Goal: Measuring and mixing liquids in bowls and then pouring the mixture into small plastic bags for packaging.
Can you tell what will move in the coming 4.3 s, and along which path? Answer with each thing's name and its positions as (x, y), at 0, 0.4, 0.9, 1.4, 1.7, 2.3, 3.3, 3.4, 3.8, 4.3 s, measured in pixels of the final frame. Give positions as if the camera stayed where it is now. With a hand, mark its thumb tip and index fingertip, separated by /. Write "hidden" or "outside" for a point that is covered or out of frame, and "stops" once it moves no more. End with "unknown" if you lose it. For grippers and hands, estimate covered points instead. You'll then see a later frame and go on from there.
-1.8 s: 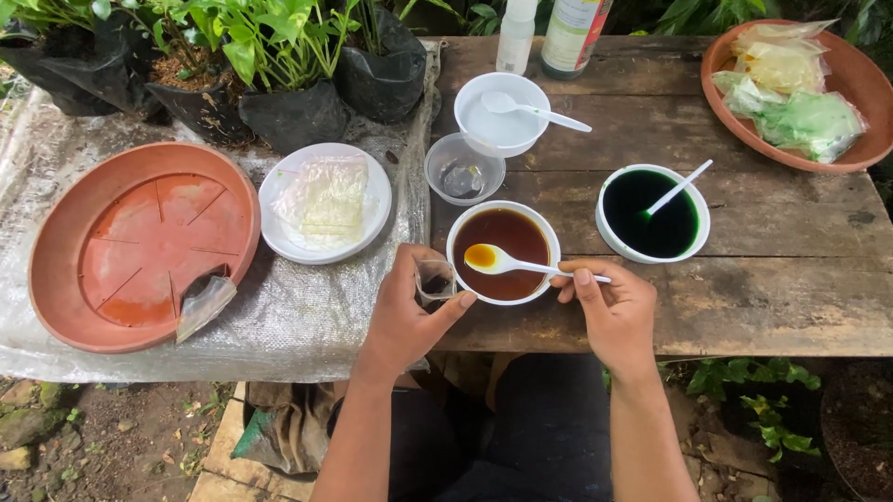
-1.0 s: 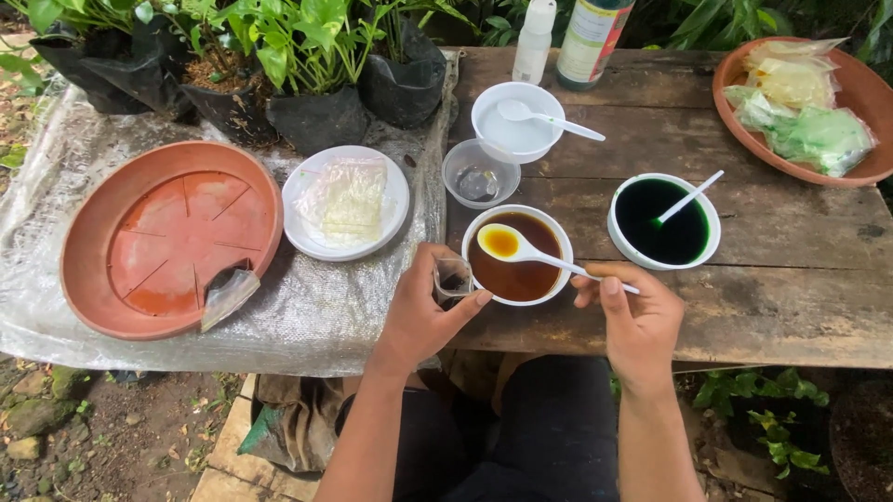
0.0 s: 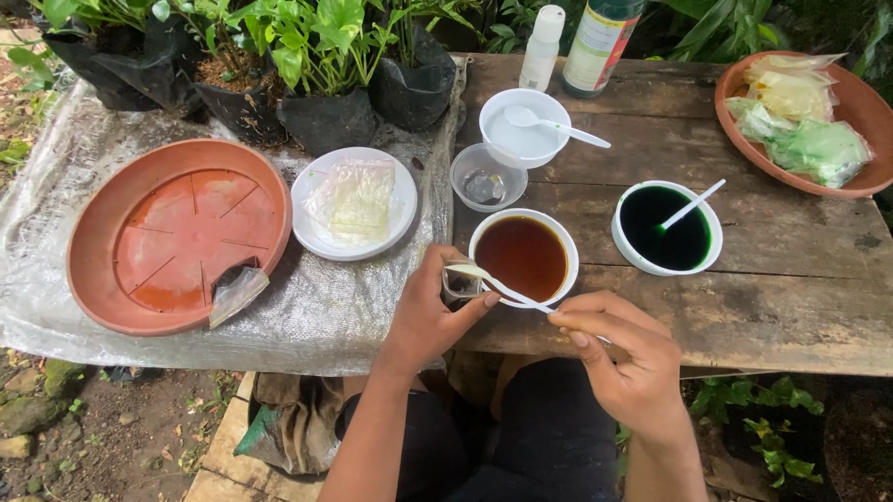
white plastic spoon (amber-stained): (519, 297) (554, 261) (546, 272) (548, 266) (547, 262) (547, 261) (525, 291) (522, 295) (534, 285) (548, 260)
right hand: (572, 327)/(553, 316) (619, 268)/(589, 264) (598, 267)/(577, 273) (596, 269)/(576, 270) (593, 271)/(575, 269) (595, 273)/(576, 268) (571, 328)/(554, 310) (569, 334)/(551, 314) (588, 316)/(564, 296) (597, 264)/(577, 264)

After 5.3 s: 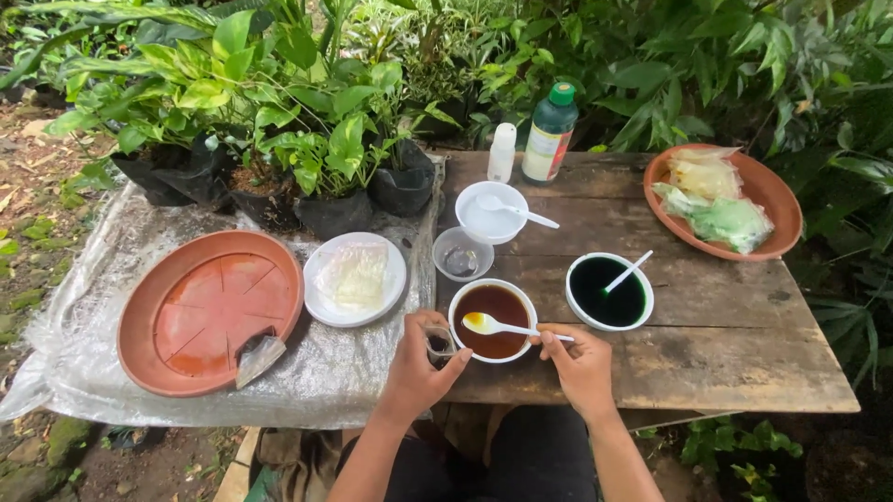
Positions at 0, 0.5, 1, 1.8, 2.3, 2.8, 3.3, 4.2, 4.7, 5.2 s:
white plastic spoon (amber-stained): (513, 329) (513, 331) (512, 329) (494, 332) (479, 347) (519, 322) (511, 332) (510, 335) (515, 329) (487, 342)
right hand: (544, 332)/(534, 331) (544, 331)/(534, 330) (543, 332)/(533, 331) (531, 346)/(526, 336) (508, 367)/(498, 363) (560, 333)/(550, 327) (547, 332)/(537, 331) (546, 333)/(536, 335) (557, 335)/(545, 334) (522, 357)/(512, 353)

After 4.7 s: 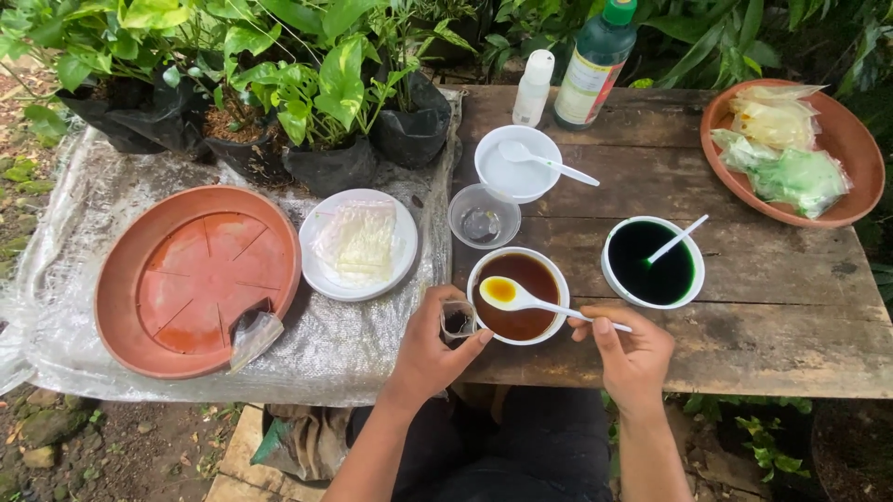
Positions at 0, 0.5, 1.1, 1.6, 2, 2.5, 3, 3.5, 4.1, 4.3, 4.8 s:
white plastic spoon (amber-stained): (547, 305) (519, 332) (555, 285) (563, 301) (555, 312) (553, 313) (550, 314) (553, 312) (555, 307) (558, 309) (521, 341)
left hand: (489, 330)/(463, 298) (493, 335)/(466, 297) (491, 325)/(465, 301) (476, 331)/(464, 307) (483, 329)/(450, 318) (485, 332)/(448, 318) (487, 333)/(450, 319) (488, 335)/(450, 319) (485, 333)/(456, 309) (487, 334)/(458, 306) (493, 334)/(461, 301)
right hand: (598, 316)/(582, 312) (563, 352)/(549, 345) (608, 291)/(587, 289) (605, 307)/(587, 312) (594, 311)/(585, 302) (591, 312)/(583, 303) (587, 314)/(581, 306) (586, 317)/(579, 308) (586, 315)/(579, 309) (594, 328)/(591, 314) (569, 362)/(544, 356)

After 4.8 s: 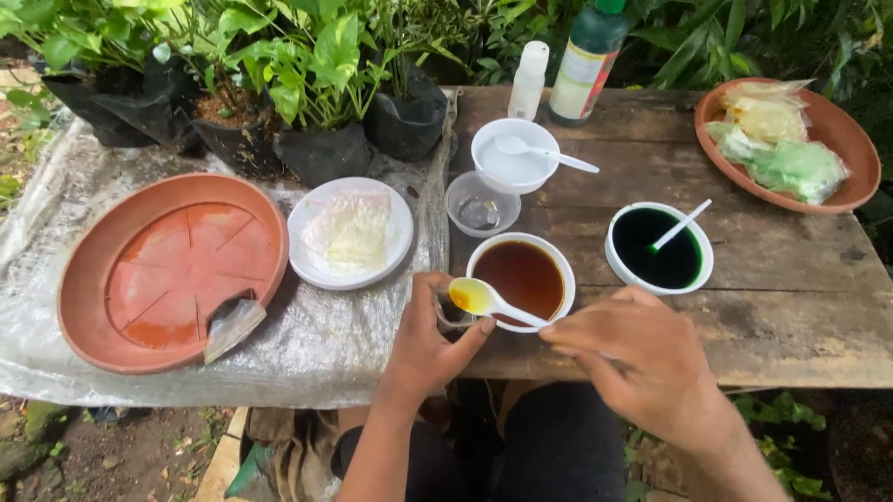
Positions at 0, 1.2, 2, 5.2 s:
white plastic spoon (amber-stained): (519, 315) (533, 285) stops
small clear plastic bag: (452, 314) (459, 274) (467, 162) (519, 184)
left hand: (489, 322)/(453, 290) (496, 279)/(445, 250) (432, 194)/(401, 181) unknown
right hand: (572, 341)/(544, 335) (471, 306)/(471, 280) (488, 122)/(480, 141) (546, 137)/(547, 171)

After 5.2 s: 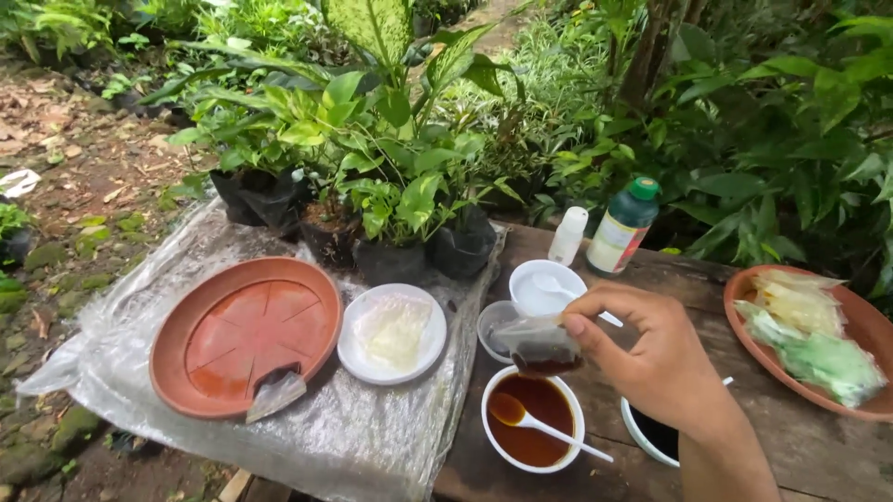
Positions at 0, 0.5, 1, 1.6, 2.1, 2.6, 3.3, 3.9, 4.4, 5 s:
small clear plastic bag: (539, 346) (528, 349) (465, 387) (434, 411) (434, 411) (441, 421) stops
white plastic spoon: (572, 297) (572, 297) (572, 297) (572, 297) (572, 297) (576, 297) (577, 301) (581, 296) (584, 292) (526, 344)
right hand: (564, 317)/(564, 340) (546, 329)/(547, 349) (481, 367)/(488, 384) (459, 411)/(457, 425) (587, 313)/(598, 294) (592, 321)/(597, 304) (606, 318)/(608, 321) (609, 317)/(608, 314) (611, 321)/(612, 312) (585, 353)/(569, 348)

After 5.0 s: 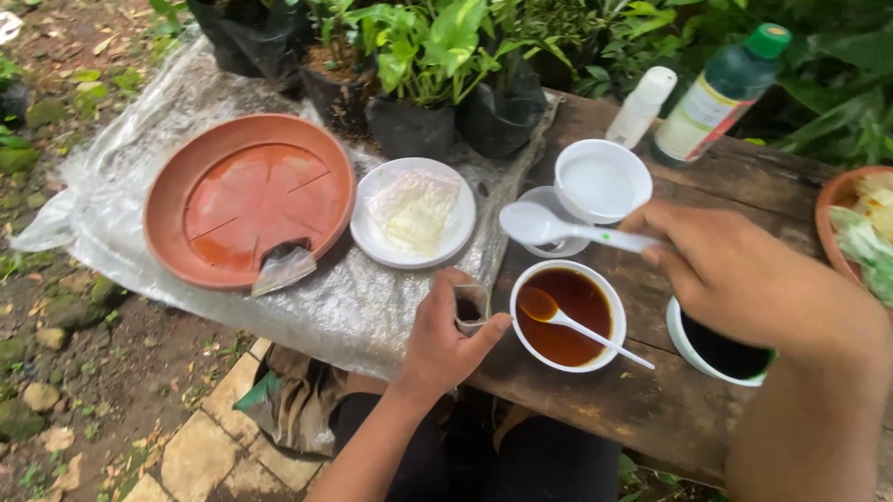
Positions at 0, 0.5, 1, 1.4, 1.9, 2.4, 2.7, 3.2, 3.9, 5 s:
small clear plastic bag: (469, 307) (473, 307) (474, 310) (475, 310) (468, 306) (465, 303) (461, 305) (474, 332) (399, 376) (361, 397)
white plastic spoon: (583, 233) (557, 279) (545, 287) (534, 298) (578, 247) (639, 187) (635, 197) stops
left hand: (506, 315)/(476, 294) (513, 321)/(474, 293) (512, 321)/(474, 295) (513, 322)/(475, 289) (510, 320)/(473, 289) (503, 313)/(468, 289) (501, 313)/(465, 291) (462, 348)/(473, 304) (376, 351)/(390, 348) (343, 391)/(359, 389)
right hand: (650, 250)/(629, 243) (653, 314)/(602, 283) (644, 322)/(596, 283) (646, 324)/(602, 302) (639, 253)/(618, 250) (675, 207)/(666, 198) (653, 200)/(682, 152) (476, 360)/(478, 334) (410, 372)/(394, 359) (379, 396)/(377, 395)

